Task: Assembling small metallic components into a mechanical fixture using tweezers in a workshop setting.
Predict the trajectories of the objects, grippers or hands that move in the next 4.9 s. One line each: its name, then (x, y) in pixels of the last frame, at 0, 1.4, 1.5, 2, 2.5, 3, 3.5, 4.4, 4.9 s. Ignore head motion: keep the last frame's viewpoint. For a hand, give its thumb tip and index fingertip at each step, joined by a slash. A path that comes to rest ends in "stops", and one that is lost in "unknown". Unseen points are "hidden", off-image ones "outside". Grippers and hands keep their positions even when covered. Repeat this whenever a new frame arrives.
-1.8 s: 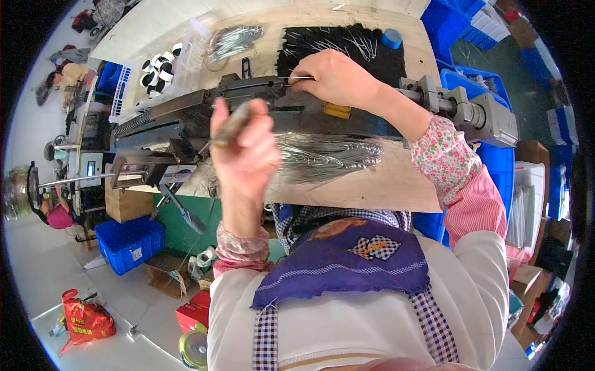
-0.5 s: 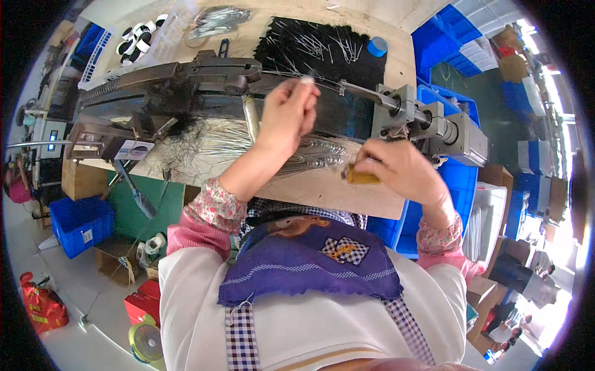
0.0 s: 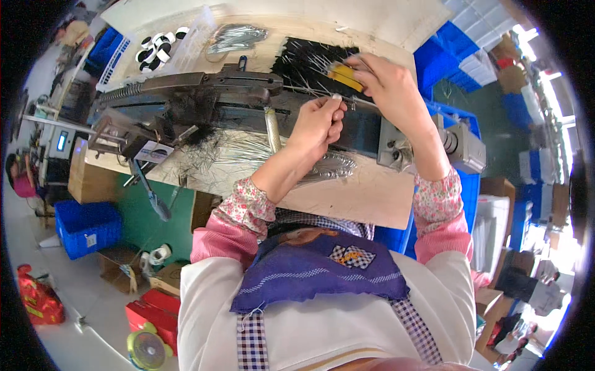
yellow bristle holder: (346, 77) (303, 90) (304, 92) (302, 89) (300, 90) (302, 92) (327, 119) stops
flat grey metal plate: hidden (321, 86) (316, 89) (314, 84) (316, 73) (331, 138) (339, 178) (358, 120) (336, 101)
silver clamp lever: (272, 129) (272, 129) (272, 129) (272, 129) (272, 129) (272, 129) (272, 129) (272, 129) (264, 105)
U-shaped brush wire: (302, 89) (302, 89) (302, 89) (302, 89) (302, 89) (302, 89) (302, 89) (302, 89) (314, 97)
left hand: (339, 97)/(342, 109) (266, 94)/(312, 90) (267, 96)/(310, 92) (265, 89)/(312, 89) (256, 92)/(302, 88) (271, 85)/(298, 89) (303, 162)/(317, 136) (297, 179)/(300, 175) (240, 106)/(251, 109)
right hand: (357, 74)/(352, 63) (339, 91)/(332, 85) (334, 94)/(325, 87) (336, 88)/(327, 81) (328, 92)/(329, 77) (326, 107)/(326, 93) (342, 180)/(341, 172) (338, 125)/(336, 114) (349, 105)/(349, 99)

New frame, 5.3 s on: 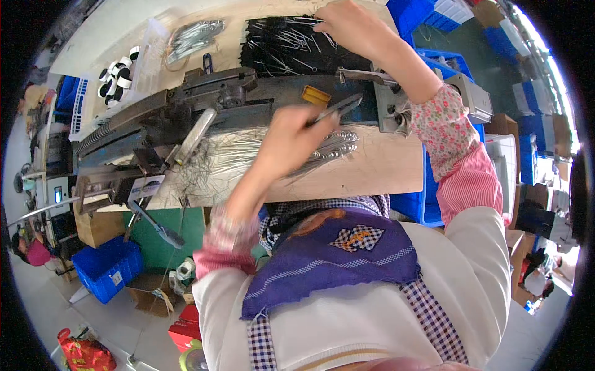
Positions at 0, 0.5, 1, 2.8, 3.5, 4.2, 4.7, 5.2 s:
yellow bristle holder: (315, 96) (315, 96) (315, 96) (291, 72) (278, 76) (276, 76) (270, 82) (306, 110)
flat grey metal plate: (303, 75) (285, 74) (258, 79) (299, 43) (287, 64) (282, 51) (316, 116) (335, 158)
silver clamp lever: (196, 134) (196, 134) (255, 130) (265, 129) stops
U-shaped brush wire: (338, 109) (264, 79) (244, 82) (301, 76) stops
left hand: (333, 121)/(329, 126) (257, 94)/(257, 87) (275, 124)/(270, 122) (282, 79)/(303, 87) (228, 94)/(286, 71) (219, 96)/(274, 80) (237, 81)/(270, 84) (288, 169)/(298, 139)
right hand: (322, 30)/(325, 25) (285, 82)/(278, 70) (259, 85)/(258, 76) (297, 60)/(286, 59) (307, 61)/(297, 52) (297, 59)/(289, 43) (294, 84)/(296, 75) (346, 156)/(341, 152)

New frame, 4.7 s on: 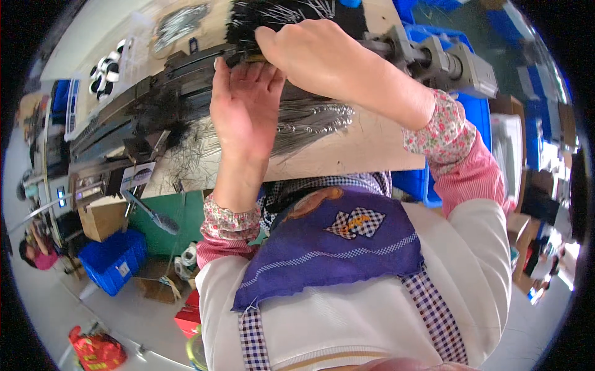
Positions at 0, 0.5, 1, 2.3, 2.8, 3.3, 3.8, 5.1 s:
yellow bristle holder: (256, 58) (298, 85) (298, 85) (298, 85) (298, 85) (298, 85) (302, 82) (276, 47)
flat grey metal plate: (308, 91) (333, 135) (409, 97) hidden (266, 46) (257, 45) hidden (275, 18)
silver clamp lever: (251, 106) (251, 106) (251, 106) (251, 106) (251, 106) (192, 105) (247, 109) (247, 109)
blue-grey machine lever: (152, 214) (152, 214) (140, 223) (152, 217) stops
U-shaped brush wire: hidden hidden (365, 115) (327, 78) (245, 52) (239, 47) (288, 48) (288, 48)
left hand: (220, 59)/(255, 59) (277, 147)/(289, 115) (158, 226)/(134, 238) (324, 89)/(323, 95) (237, 71)/(244, 60) (175, 90)/(222, 74) (156, 149)/(173, 144) (260, 55)/(281, 65)
right hand: (281, 57)/(284, 48) (344, 133)/(339, 129) (387, 97)/(388, 89) (291, 9)/(302, 4) (266, 53)/(259, 43) (254, 56)/(252, 50) (312, 70)/(308, 63) (274, 35)/(273, 38)

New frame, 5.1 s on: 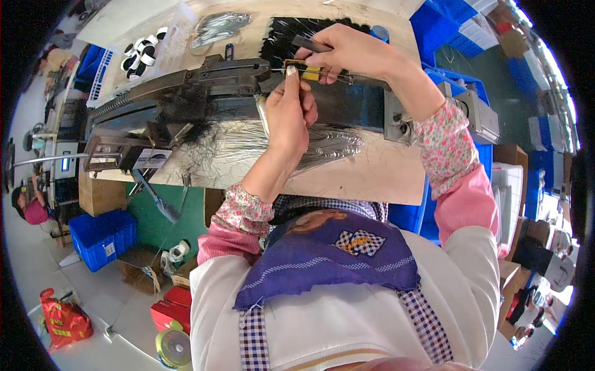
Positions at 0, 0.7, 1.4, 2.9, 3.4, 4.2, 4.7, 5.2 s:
yellow bristle holder: (307, 70) (295, 73) (293, 72) (323, 101) stops
flat grey metal plate: (311, 45) (309, 66) (300, 40) (441, 116) (372, 70) (326, 67) (300, 68) (284, 68)
blue-grey machine lever: (158, 199) (158, 199) (158, 199) (142, 203) (159, 198) stops
U-shaped brush wire: hidden hidden hidden (387, 126) (251, 118) (350, 98) (282, 69) (269, 66)
left hand: (291, 75)/(308, 88) (250, 84)/(302, 74) (240, 84)/(295, 75) (158, 210)/(130, 215) (248, 143)/(261, 147) (337, 112)/(338, 116) (264, 75)/(270, 67) (290, 116)/(287, 115)
right hand: (307, 60)/(306, 62) (325, 67)/(318, 61) (318, 51)/(319, 43) (417, 110)/(418, 101) (353, 73)/(354, 62) (325, 37)/(333, 29) (301, 72)/(295, 63) (280, 76)/(281, 67)

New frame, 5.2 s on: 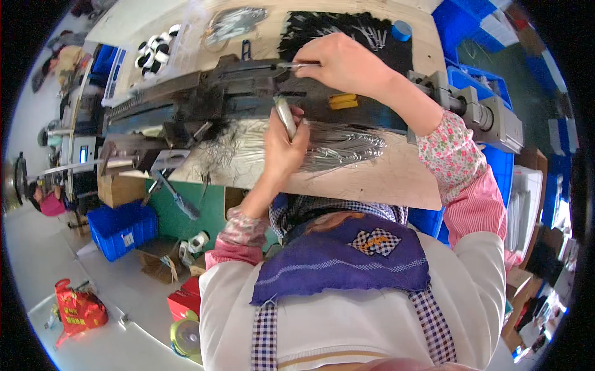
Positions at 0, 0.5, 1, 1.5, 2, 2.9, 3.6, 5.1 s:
yellow bristle holder: (343, 101) (344, 92) (392, 172) (328, 71) (328, 68) (314, 72) stops
flat grey metal plate: (303, 64) (310, 62) (317, 61) (324, 59) (329, 46) (311, 63) (311, 67) (310, 51)
U-shaped brush wire: (287, 65) (306, 71) stops
left hand: (310, 115)/(307, 112) (199, 127)/(214, 128) (361, 77)/(365, 93) (320, 72)/(331, 84) (299, 67)/(347, 62) (268, 82)/(321, 63) (275, 75)/(321, 72) (271, 73)/(323, 66)
right hand: (300, 73)/(300, 63) (354, 87)/(357, 81) (396, 165)/(401, 154) (333, 66)/(323, 60) (330, 63)/(322, 59) (334, 65)/(327, 59) (336, 69)/(326, 63) (330, 55)/(325, 50)

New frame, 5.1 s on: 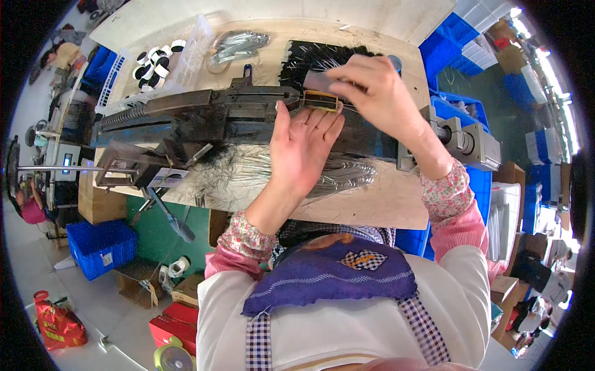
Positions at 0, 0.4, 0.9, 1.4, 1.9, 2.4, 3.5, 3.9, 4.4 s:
yellow bristle holder: (322, 101) (321, 98) (323, 107) (356, 123) (356, 123) (356, 123) (356, 123) (356, 123) hidden
flat grey metal plate: (320, 82) (333, 72) (357, 142) (369, 190) (454, 141) (369, 105) (337, 110) (306, 93) (300, 96)
silver clamp lever: (308, 147) (308, 147) (308, 147) (308, 147) (308, 147) (308, 147) (308, 147) (233, 134) (294, 142)
blue-grey machine lever: (172, 219) (172, 219) (172, 219) (172, 219) (159, 197) (178, 217) stops
U-shaped brush wire: hidden hidden hidden hidden (407, 160) (382, 139) (323, 99) (294, 92) (289, 97)
left hand: (279, 100)/(327, 97) (274, 104)/(316, 103) (295, 99)/(321, 103) (280, 204)/(251, 166) (195, 208)/(165, 201) (302, 163)/(311, 169) (320, 110)/(318, 107) (218, 110)/(261, 104) (324, 145)/(315, 136)
right hand: (338, 87)/(333, 81) (348, 87)/(343, 73) (357, 121)/(352, 107) (376, 192)/(368, 183) (435, 135)/(433, 131) (376, 113)/(377, 103) (345, 111)/(341, 101) (307, 99)/(306, 88) (307, 103)/(306, 95)

